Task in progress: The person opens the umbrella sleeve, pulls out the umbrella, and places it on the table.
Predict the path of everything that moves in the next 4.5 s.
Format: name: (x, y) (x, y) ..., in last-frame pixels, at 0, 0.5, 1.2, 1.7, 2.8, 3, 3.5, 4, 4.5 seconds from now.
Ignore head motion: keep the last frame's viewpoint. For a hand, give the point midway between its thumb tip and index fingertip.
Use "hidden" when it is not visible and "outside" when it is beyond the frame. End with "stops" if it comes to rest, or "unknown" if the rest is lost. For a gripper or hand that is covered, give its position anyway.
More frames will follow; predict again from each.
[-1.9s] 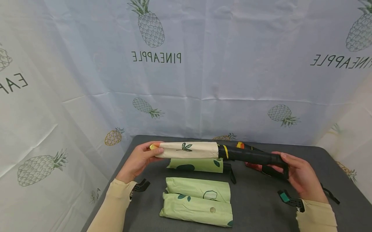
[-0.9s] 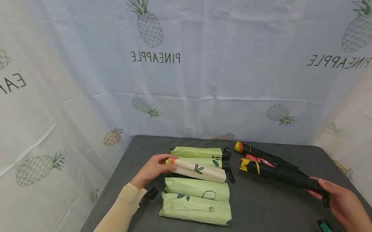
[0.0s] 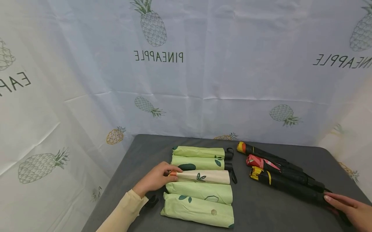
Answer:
green umbrella sleeve with avocado print: (198, 164) (198, 164) (198, 163) (197, 162) (193, 151) (195, 151) (196, 151) stops
black folded umbrella with green tip: (228, 166) (228, 166) (227, 164) (227, 164) (229, 154) (231, 154) stops
left hand: (179, 178) (172, 166) (174, 161) (176, 168) (171, 152) (174, 151) stops

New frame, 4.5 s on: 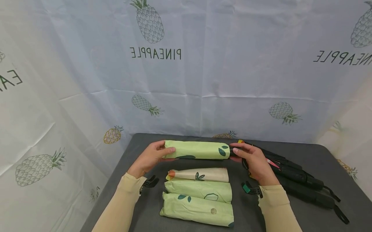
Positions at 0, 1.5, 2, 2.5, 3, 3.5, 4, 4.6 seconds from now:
black folded umbrella with green tip: (233, 152) (242, 155) (245, 155) (247, 155) (250, 155) (254, 153) (261, 154) (285, 175)
left hand: (174, 151) (175, 147) (173, 146) (173, 146) (172, 146) (171, 146) (169, 145) (171, 150)
right hand: (233, 148) (247, 150) (254, 149) (258, 150) (264, 150) (268, 149) (280, 152) (316, 173)

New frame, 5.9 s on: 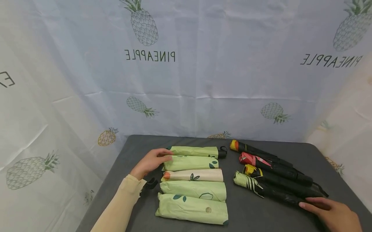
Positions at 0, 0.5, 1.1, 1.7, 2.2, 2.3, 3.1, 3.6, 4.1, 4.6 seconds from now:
black folded umbrella with green tip: (272, 191) (253, 184) stops
green umbrella sleeve with leaf print: (194, 151) (194, 151) (193, 152) (189, 143) (196, 156) (197, 156) stops
black folded umbrella with green tip: (222, 153) (222, 153) (220, 152) (224, 142) (233, 155) (234, 156) (236, 162) stops
left hand: (171, 157) (164, 154) (172, 153) (167, 144) (172, 156) (173, 156) (174, 158) (173, 158) stops
right hand: (310, 206) (257, 160) (219, 156) (219, 143) (228, 155) (229, 157) (232, 159) (236, 158) (239, 156) (240, 156)

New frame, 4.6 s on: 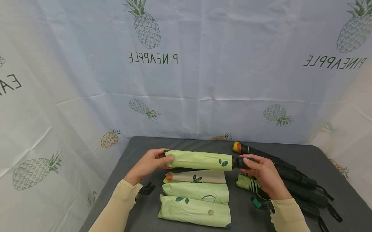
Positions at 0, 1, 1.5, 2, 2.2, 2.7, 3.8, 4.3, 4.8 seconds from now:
green umbrella sleeve with leaf print: (199, 160) (195, 159) (194, 158) (194, 158) (194, 158) (195, 159) (190, 156) stops
black folded umbrella with green tip: (239, 162) (239, 161) (240, 160) (241, 160) (241, 160) (243, 160) (247, 159) (259, 162) hidden
left hand: (173, 158) (168, 158) (168, 157) (168, 157) (168, 157) (168, 158) (165, 156) stops
right hand: (243, 158) (249, 156) (254, 155) (257, 156) (257, 156) (258, 156) (269, 157) (292, 164) unknown

